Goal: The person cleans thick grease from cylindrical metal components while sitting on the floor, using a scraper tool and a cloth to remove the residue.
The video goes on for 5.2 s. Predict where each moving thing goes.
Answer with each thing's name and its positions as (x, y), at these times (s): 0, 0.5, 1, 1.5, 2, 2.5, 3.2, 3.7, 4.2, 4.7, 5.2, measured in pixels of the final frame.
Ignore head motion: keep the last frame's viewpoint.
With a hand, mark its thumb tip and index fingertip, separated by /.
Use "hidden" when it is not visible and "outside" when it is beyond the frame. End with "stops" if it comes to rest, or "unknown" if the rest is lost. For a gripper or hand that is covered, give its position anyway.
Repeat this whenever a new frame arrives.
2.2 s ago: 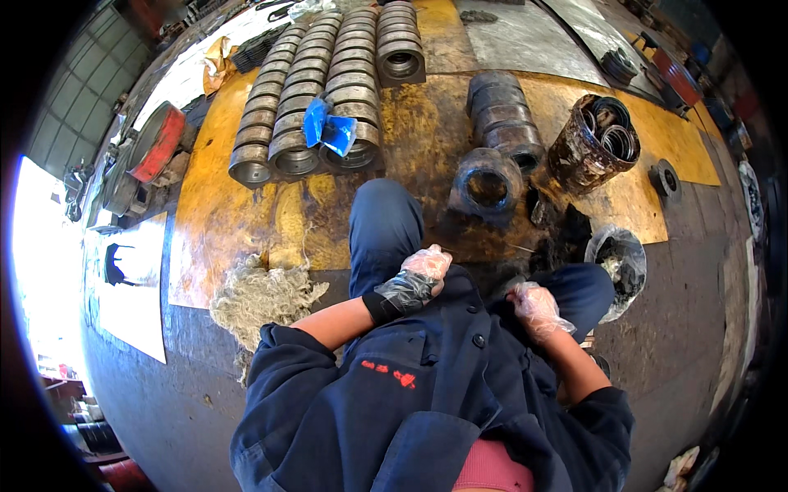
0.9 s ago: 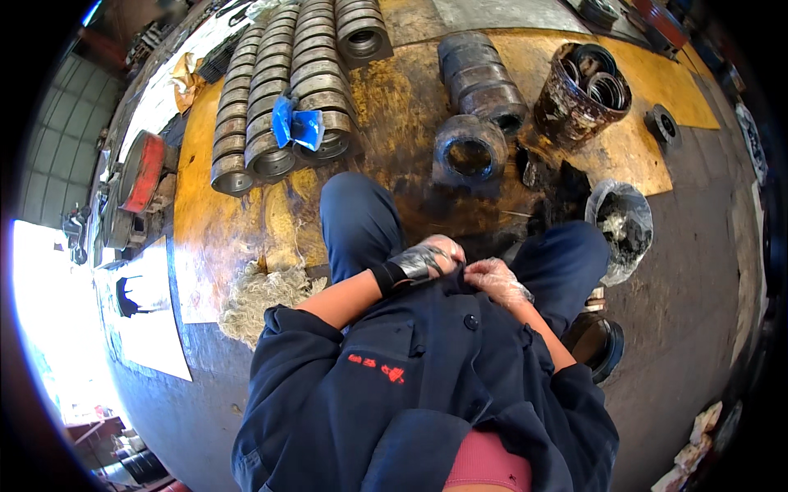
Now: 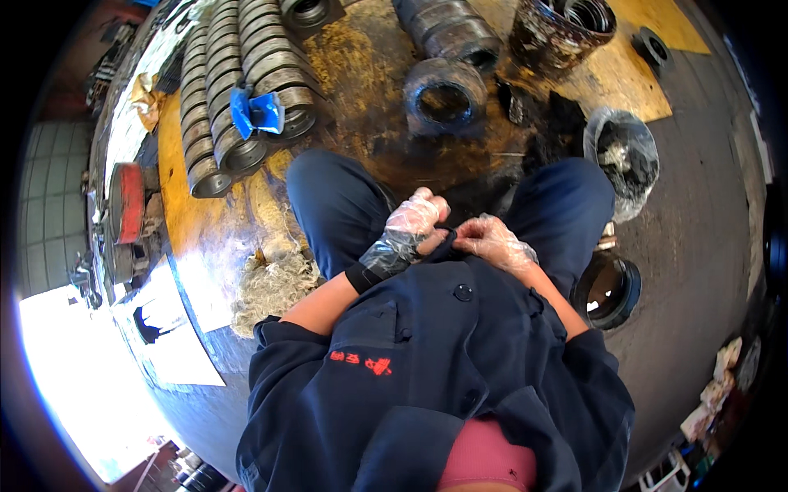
left hand: (446, 232)/(439, 221) (444, 241)/(444, 239) (454, 251)/(453, 248) (453, 254)/(454, 248) (280, 120)/(274, 116) (250, 120)/(240, 120) (245, 133)/(243, 134) (182, 127)/(182, 132) (217, 184)/(225, 190) (284, 229)/(284, 230) (290, 233)/(290, 223)
right hand: (456, 245)/(458, 241) (459, 248)/(458, 231) (471, 257)/(457, 244) (469, 257)/(469, 244) (416, 119)/(414, 115) (323, 109)/(325, 108) (303, 116)/(304, 118) (227, 124)/(243, 107) (268, 186)/(272, 178) (275, 226)/(282, 226) (286, 252)/(285, 248)

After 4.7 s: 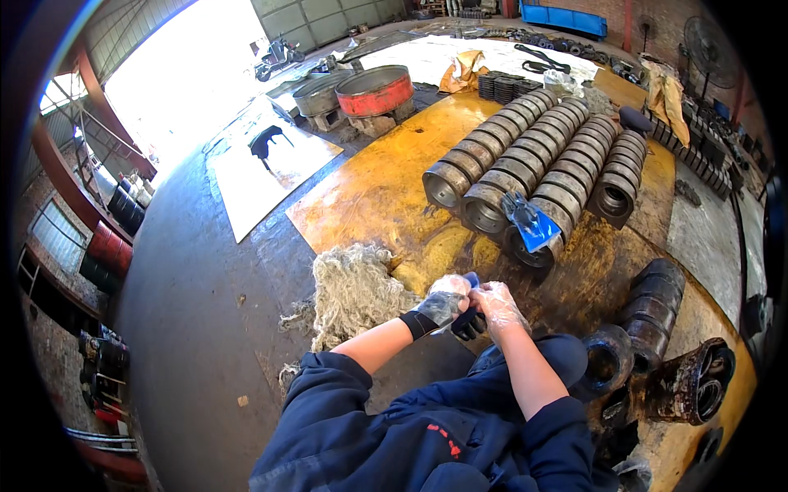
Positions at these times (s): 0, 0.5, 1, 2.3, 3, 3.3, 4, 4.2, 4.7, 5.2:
flat metal scraper with thin steel rod: hidden hidden hidden hidden hidden outside outside outside outside (547, 491)
left hand: (468, 300)/(465, 299) (452, 296)/(458, 291) (470, 261)/(475, 260) (616, 218)/(619, 213) (609, 297)/(621, 291) (628, 296)/(629, 297) (658, 297)/(664, 305) (667, 300)/(671, 314) (641, 316)/(636, 313) (617, 322)/(609, 317)
right hand: (471, 292)/(470, 297) (446, 308)/(447, 304) (451, 296)/(451, 294) (628, 385)/(632, 376) (603, 369)/(604, 359) (630, 346)/(633, 335) (661, 376)/(655, 361) (689, 454)/(696, 421) outside outside

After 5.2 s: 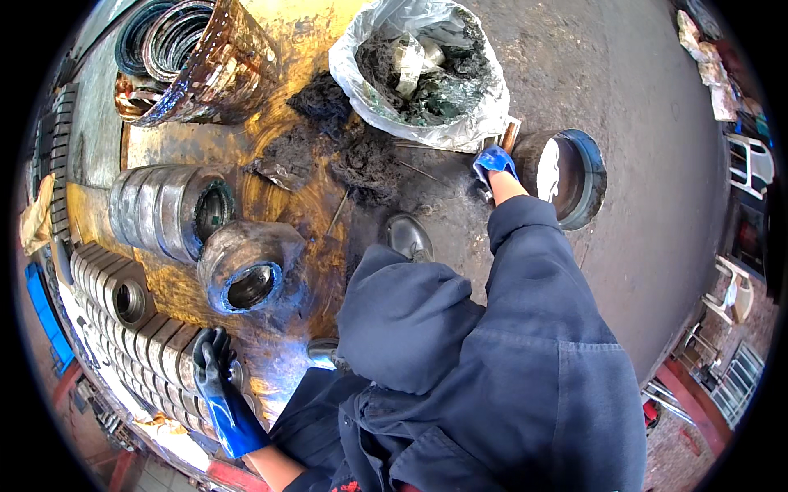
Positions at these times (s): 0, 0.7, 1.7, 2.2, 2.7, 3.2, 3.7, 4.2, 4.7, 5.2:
flat metal scraper with thin steel rod: (446, 148) (503, 189) (230, 297) (234, 311) (238, 303) (245, 280) (251, 282) (255, 285) (260, 285) (245, 293)
metal hammer: (512, 246) (512, 246) (501, 217) (498, 207) (503, 189) (513, 169) (197, 428) (261, 391) (267, 354) outside
left hand: (202, 345)/(207, 332) (177, 353)/(179, 332) (233, 351)/(217, 339) (223, 343)/(228, 339) (235, 346)/(229, 329) (247, 317)/(235, 306) (256, 327)/(244, 310) (253, 315)/(240, 297) (258, 319)/(258, 313) (247, 340)/(241, 328)
right hand: (475, 166)/(481, 169) (526, 205)/(523, 199) (208, 311)/(198, 279) (506, 235)/(514, 229) (504, 215)/(513, 215) (518, 166)/(518, 162) (241, 410)/(245, 373) (289, 384)/(288, 359) (293, 348)/(305, 331) outside/(271, 398)

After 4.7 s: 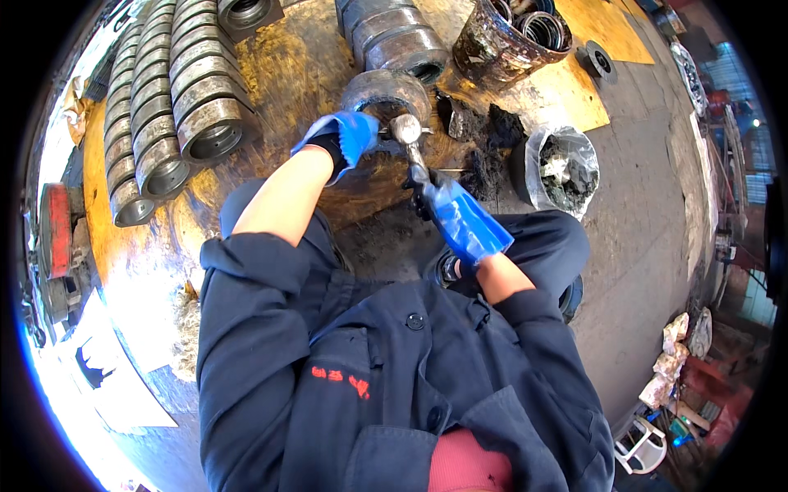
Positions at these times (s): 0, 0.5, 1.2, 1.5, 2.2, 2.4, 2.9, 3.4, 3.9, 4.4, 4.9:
flat metal scraper with thin steel rod: (383, 132) (393, 120) (390, 124) (400, 117) (456, 105) (466, 104) (433, 127) (415, 124) (402, 120) (398, 112) (452, 97)
metal hammer: (412, 148) (638, 129) (500, 269) hidden hidden hidden hidden hidden hidden hidden hidden
greasy cylindrical metal housing: (384, 103) (384, 103) (384, 103) (384, 103) (384, 103) (384, 103) (394, 113) (402, 134) (388, 139) stops
thin greasy ring: hidden hidden hidden hidden hidden hidden hidden (390, 110) (375, 107) (377, 90) (365, 112)
left hand: (366, 138)/(363, 137) (369, 130)/(365, 122) (378, 133)/(368, 146) (396, 141)/(381, 149) (383, 128)/(375, 121) (360, 69)/(350, 69) (373, 71)/(357, 84) (371, 111)/(365, 110) (331, 113)/(333, 127) (345, 77)/(355, 84) (339, 84)/(347, 85)
right hand: (413, 170)/(411, 178) (630, 152)/(602, 152) (490, 284)/(489, 283) (593, 193)/(613, 187) (474, 151)/(478, 147) (489, 93)/(486, 109) (454, 119)/(446, 125) (442, 127)/(437, 132) (431, 114)/(427, 123) (431, 107)/(426, 122) (442, 105)/(447, 121)

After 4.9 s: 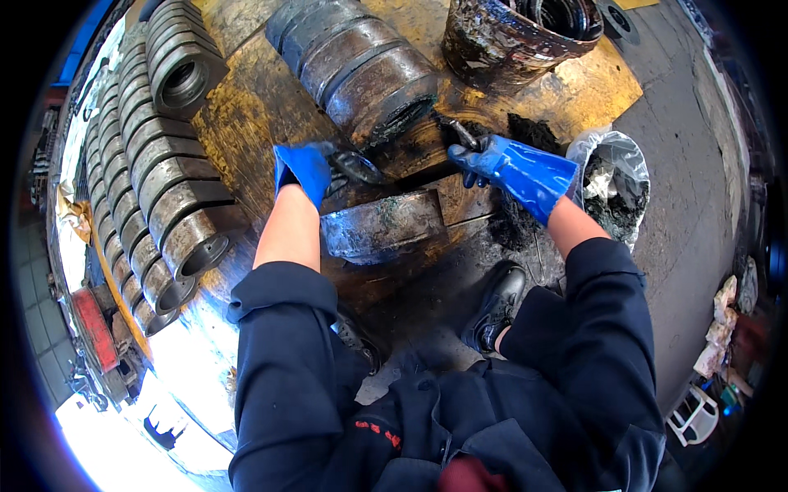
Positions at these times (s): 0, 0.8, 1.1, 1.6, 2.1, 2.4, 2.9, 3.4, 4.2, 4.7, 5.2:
flat metal scraper with thin steel rod: (461, 133) (402, 269) (393, 261) (409, 255) (414, 306) (404, 307) (417, 286) (414, 253) (399, 202) (387, 188) (455, 128)
thin greasy ring: (356, 167) (310, 169) (315, 164) (300, 161) (335, 209) (332, 208) (333, 215) (332, 225) (329, 212) (329, 207) (344, 211)
left hand: (314, 143)/(324, 139) (268, 198)/(283, 190) (267, 202)/(289, 188) (261, 206)/(278, 184) (320, 225)/(327, 217) (321, 231)/(327, 224) (314, 232)/(323, 226) (301, 234)/(317, 229) (293, 207)/(306, 209) (294, 201)/(302, 201) (309, 209)/(315, 204)
right hand: (449, 150)/(460, 166) (477, 262)/(466, 262) (463, 249)/(467, 260) (464, 265)/(451, 251) (437, 339)/(426, 307) (438, 346)/(431, 324) (457, 323)/(438, 294) (470, 289)/(438, 264) (488, 232)/(438, 216) (477, 202)/(429, 192) (542, 181)/(504, 145)

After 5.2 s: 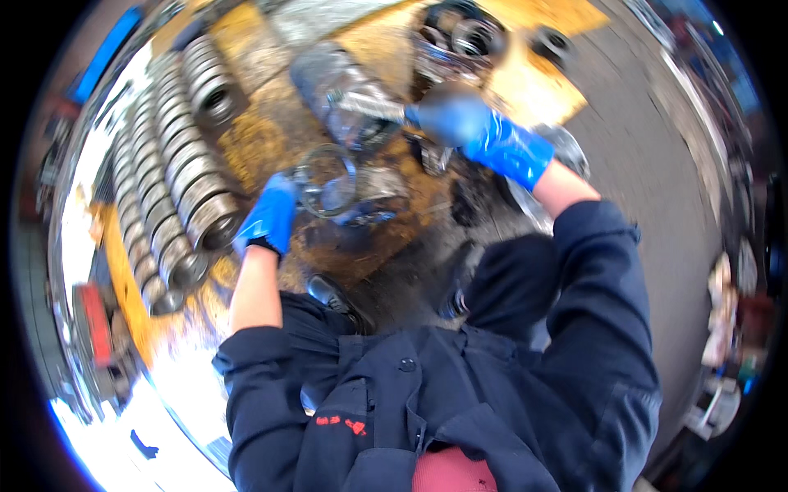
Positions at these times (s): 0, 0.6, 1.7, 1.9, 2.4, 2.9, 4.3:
flat metal scraper with thin steel rod: (379, 108) (547, 240) (319, 233) (321, 222) (341, 199) (318, 204) (319, 204)
thin greasy ring: (325, 181) (307, 187) (310, 189) (315, 188) (316, 183) stops
left hand: (303, 176)/(306, 180) (286, 180)/(286, 179) (285, 184)/(294, 184) (291, 182)/(299, 184) (292, 180)/(303, 178) (299, 189)/(302, 179) (302, 189)/(304, 178)
right hand: (437, 130)/(408, 113) (560, 235)/(557, 230) (385, 261)/(348, 238) (380, 257)/(344, 227) (377, 226)/(352, 198) (365, 253)/(342, 216) (361, 258)/(344, 219)

